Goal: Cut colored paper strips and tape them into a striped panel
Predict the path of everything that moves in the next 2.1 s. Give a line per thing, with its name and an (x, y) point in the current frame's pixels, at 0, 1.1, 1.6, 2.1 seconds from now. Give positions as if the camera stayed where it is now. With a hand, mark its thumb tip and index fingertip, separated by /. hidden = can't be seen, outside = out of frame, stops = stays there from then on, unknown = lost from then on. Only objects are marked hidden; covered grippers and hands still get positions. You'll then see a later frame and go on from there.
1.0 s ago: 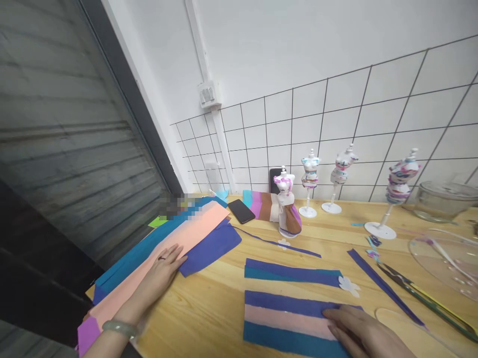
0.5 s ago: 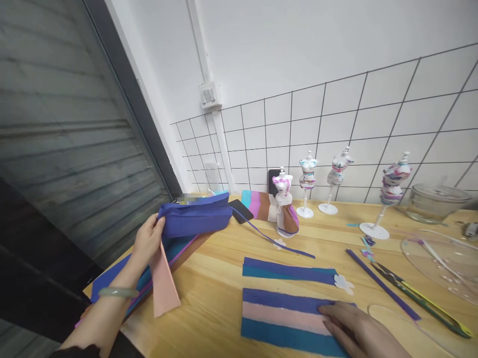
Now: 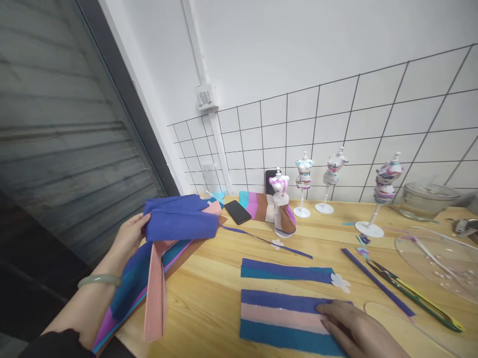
large dark blue paper sheet: (180, 219) (253, 290) (265, 306) (260, 302)
left hand: (152, 212)/(155, 213) (201, 279)/(203, 270) unknown
right hand: (322, 317)/(313, 313) outside/(302, 302) (326, 334)/(315, 325) (335, 348)/(315, 323)

